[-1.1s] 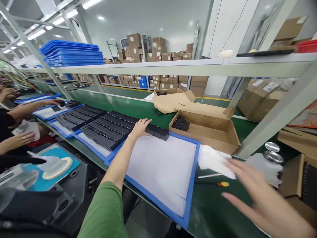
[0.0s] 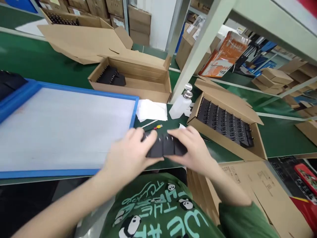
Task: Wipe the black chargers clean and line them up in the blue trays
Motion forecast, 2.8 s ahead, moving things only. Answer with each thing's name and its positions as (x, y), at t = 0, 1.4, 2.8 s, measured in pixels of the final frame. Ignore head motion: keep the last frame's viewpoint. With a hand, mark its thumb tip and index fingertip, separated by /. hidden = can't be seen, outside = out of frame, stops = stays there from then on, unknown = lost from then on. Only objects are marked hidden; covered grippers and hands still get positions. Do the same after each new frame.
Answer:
row of black chargers: (163, 145) (169, 174) (157, 159)
left hand: (162, 157)/(155, 138) (169, 161)/(168, 142) (172, 162)/(173, 136)
right hand: (165, 153)/(166, 135) (194, 138)/(190, 133) (195, 139)/(191, 131)

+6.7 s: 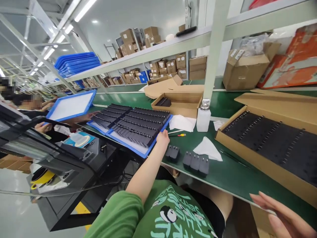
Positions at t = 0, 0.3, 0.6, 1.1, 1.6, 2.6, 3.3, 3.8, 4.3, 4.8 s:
row of black chargers: (188, 160) (188, 160) (188, 160) (185, 160) (184, 159) (166, 155) (168, 144) (169, 146) (167, 143) (165, 140)
white wiping cloth: (208, 149) (208, 149) (208, 149) (208, 149) (208, 149) (170, 142) (222, 151) (213, 156) (215, 154) (216, 152)

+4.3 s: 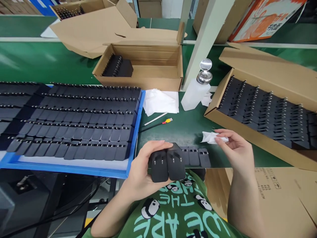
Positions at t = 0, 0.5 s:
left hand: (176, 175)/(163, 143) (174, 177)/(155, 138)

